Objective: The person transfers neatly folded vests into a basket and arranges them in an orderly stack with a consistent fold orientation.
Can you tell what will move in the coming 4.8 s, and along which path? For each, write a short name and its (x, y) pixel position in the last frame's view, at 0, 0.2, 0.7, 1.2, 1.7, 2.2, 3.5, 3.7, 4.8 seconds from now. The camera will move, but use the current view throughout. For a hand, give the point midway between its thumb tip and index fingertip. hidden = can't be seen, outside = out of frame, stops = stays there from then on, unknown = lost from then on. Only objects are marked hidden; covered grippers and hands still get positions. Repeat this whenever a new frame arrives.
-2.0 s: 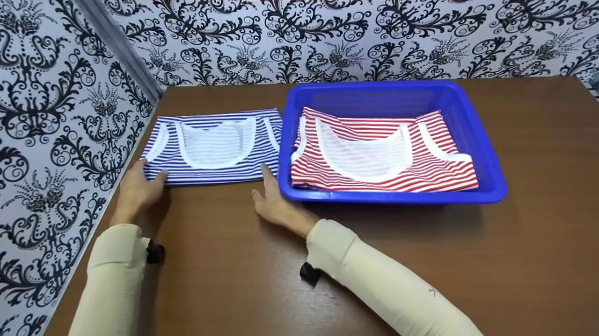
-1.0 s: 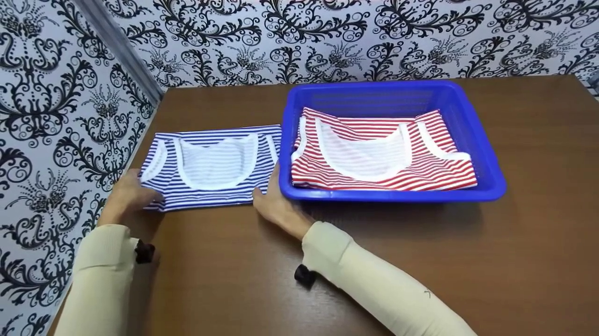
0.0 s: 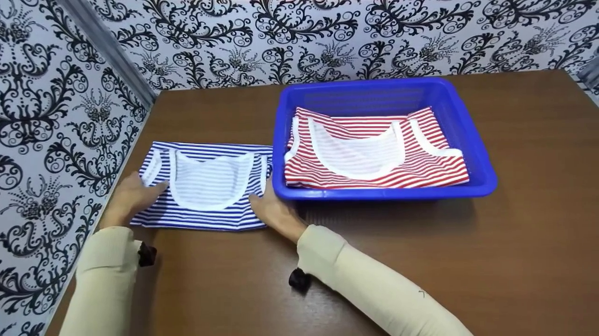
folded blue and white striped vest: (206, 187) (207, 187) (206, 194) (205, 201) (205, 201) (203, 205) (196, 208) (195, 207) (195, 201)
left hand: (152, 182) (156, 180) (155, 182) (162, 194) (165, 197) (166, 202) (160, 200) (160, 199) (159, 192)
right hand: (266, 182) (266, 185) (265, 192) (266, 189) (266, 189) (261, 200) (244, 207) (242, 206) (241, 196)

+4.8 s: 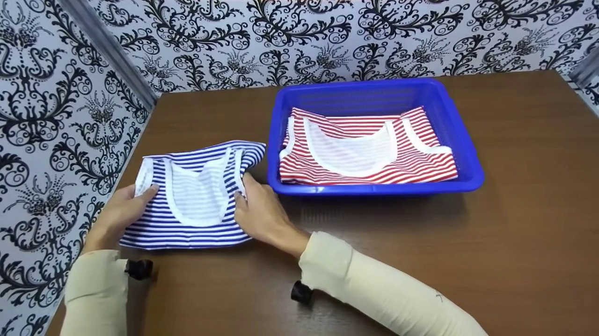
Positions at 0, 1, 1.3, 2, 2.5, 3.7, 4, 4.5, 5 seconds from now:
folded blue and white striped vest: (194, 198) (202, 188) (208, 184) (233, 175) (259, 162) (310, 144) (320, 141) (335, 135) (352, 131)
left hand: (159, 190) (169, 180) (173, 178) (190, 168) (208, 154) (250, 134) (259, 131) (272, 126) (285, 126)
right hand: (237, 192) (243, 178) (249, 169) (281, 154) (317, 136) (372, 118) (383, 114) (401, 109) (418, 103)

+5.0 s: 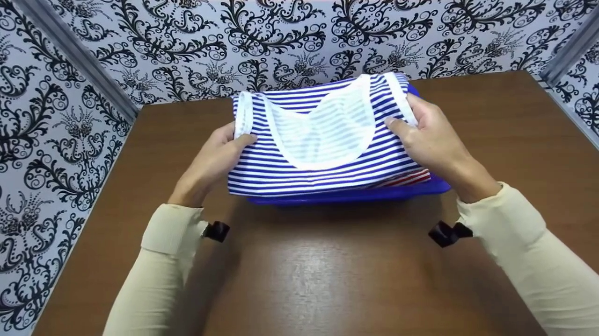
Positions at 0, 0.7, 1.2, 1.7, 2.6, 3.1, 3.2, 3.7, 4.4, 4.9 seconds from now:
folded blue and white striped vest: (324, 138) (333, 139) (337, 139) (338, 141) (339, 142) (339, 143) (339, 143) (339, 145) stops
left hand: (259, 136) (271, 133) (275, 132) stops
right hand: (385, 109) (394, 113) (399, 115) (400, 121) stops

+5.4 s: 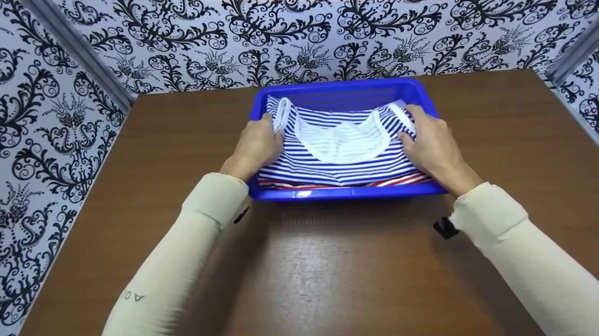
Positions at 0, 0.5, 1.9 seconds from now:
left hand: (278, 128) (278, 128) (281, 153)
right hand: (406, 122) (403, 123) (399, 138)

